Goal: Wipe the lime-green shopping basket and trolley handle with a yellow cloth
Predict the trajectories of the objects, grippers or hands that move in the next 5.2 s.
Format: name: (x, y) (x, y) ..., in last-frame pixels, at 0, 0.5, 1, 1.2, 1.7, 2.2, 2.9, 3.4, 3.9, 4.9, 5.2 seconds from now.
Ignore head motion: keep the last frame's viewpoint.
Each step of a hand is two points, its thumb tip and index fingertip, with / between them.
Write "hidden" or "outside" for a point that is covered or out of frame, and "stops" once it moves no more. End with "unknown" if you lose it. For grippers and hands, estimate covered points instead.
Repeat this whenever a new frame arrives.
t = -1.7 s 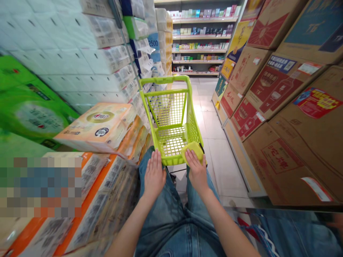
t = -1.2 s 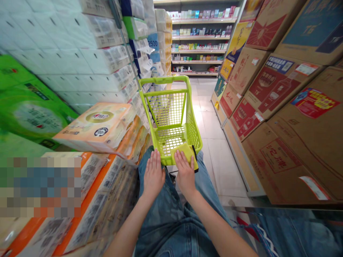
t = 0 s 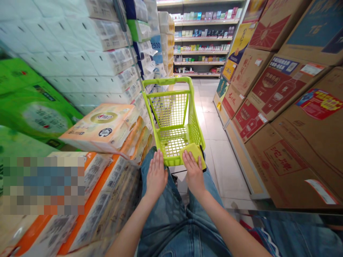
yellow cloth: (193, 155) (184, 156) (199, 153) (178, 157) (196, 153) (191, 155) (205, 148) (177, 157) (206, 149) (205, 149) (182, 155)
right hand: (189, 169)/(182, 153) (184, 171)/(174, 156) (197, 169)/(190, 150) (173, 170)/(166, 155) (198, 168)/(188, 152) (187, 169)/(180, 152) (207, 163)/(198, 148) (171, 169)/(164, 156) (207, 164)/(197, 148) (208, 164)/(198, 147) (178, 169)/(169, 154)

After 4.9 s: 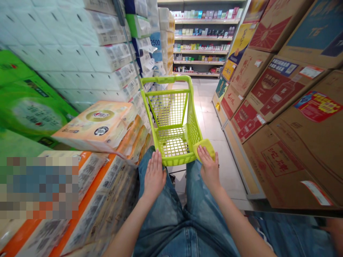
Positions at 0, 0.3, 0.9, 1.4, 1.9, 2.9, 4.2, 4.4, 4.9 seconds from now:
yellow cloth: (204, 149) (181, 155) (203, 150) (175, 156) (205, 149) (204, 149) (182, 156) (174, 158) (205, 149)
right hand: (206, 164)/(197, 148) (176, 169)/(167, 154) (205, 164)/(196, 148) (169, 170)/(161, 155) (207, 165)/(199, 148) (206, 164)/(198, 148) (178, 171)/(169, 155) (167, 171)/(160, 156) (207, 164)/(199, 148)

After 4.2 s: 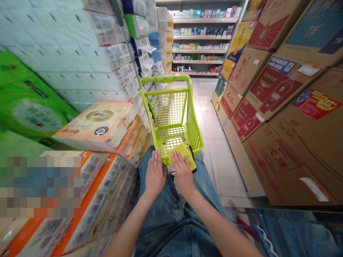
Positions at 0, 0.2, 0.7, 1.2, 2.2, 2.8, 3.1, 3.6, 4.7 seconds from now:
yellow cloth: (182, 155) (174, 156) (204, 148) (175, 156) (175, 156) (198, 151) (175, 155) (203, 148) (198, 152)
right hand: (178, 169)/(169, 154) (167, 170)/(160, 155) (206, 163)/(199, 147) (170, 170)/(162, 157) (171, 170)/(162, 157) (197, 166)/(189, 148) (169, 168)/(161, 154) (205, 163)/(197, 147) (196, 167)/(188, 149)

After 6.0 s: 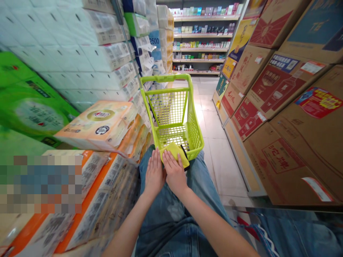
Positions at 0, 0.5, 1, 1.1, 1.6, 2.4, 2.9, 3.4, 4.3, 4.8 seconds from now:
yellow cloth: (175, 154) (203, 147) (176, 154) (182, 153) (199, 149) (204, 146) (175, 154) (206, 148) (206, 146) (175, 153)
right hand: (168, 167)/(161, 154) (204, 162)/(196, 146) (172, 168)/(163, 155) (181, 168)/(170, 154) (197, 165)/(189, 148) (207, 160)/(197, 146) (169, 168)/(161, 155) (205, 162)/(196, 146) (210, 160)/(200, 146) (169, 167)/(161, 154)

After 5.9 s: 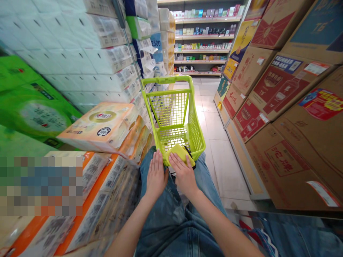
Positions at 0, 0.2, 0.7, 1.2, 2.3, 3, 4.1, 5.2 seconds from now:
yellow cloth: (180, 155) (199, 150) (179, 156) (201, 149) (205, 150) (191, 153) (203, 150) (207, 147)
right hand: (178, 169)/(167, 157) (202, 165)/(192, 151) (175, 170)/(167, 155) (203, 165)/(193, 151) (207, 165)/(198, 149) (194, 169)/(182, 155) (204, 164)/(194, 150) (209, 162)/(200, 147)

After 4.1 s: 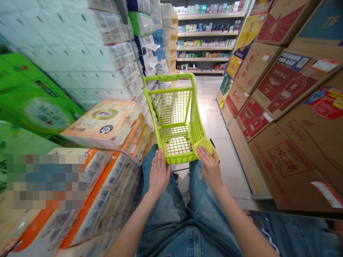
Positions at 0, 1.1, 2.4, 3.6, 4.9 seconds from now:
yellow cloth: (205, 148) (210, 146) (178, 155) (187, 153) (206, 149)
right hand: (206, 163)/(196, 149) (211, 161)/(202, 146) (171, 168)/(164, 155) (187, 168)/(176, 155) (204, 162)/(195, 146)

